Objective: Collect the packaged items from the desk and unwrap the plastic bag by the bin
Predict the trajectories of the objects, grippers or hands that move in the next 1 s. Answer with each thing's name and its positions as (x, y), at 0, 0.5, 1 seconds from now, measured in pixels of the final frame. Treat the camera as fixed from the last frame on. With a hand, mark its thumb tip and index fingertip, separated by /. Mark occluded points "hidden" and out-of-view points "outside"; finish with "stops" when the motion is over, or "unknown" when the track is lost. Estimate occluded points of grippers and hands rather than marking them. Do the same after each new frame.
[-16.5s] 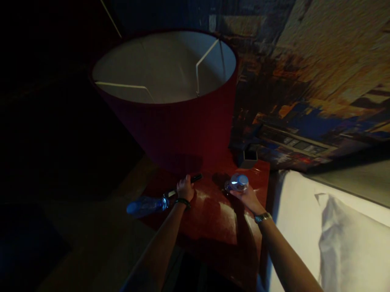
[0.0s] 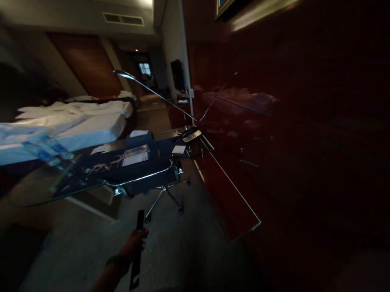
long black flat packet: (138, 247) (120, 242) (38, 183)
left hand: (149, 231)/(145, 232) (130, 221)/(126, 225) (42, 173)/(37, 176)

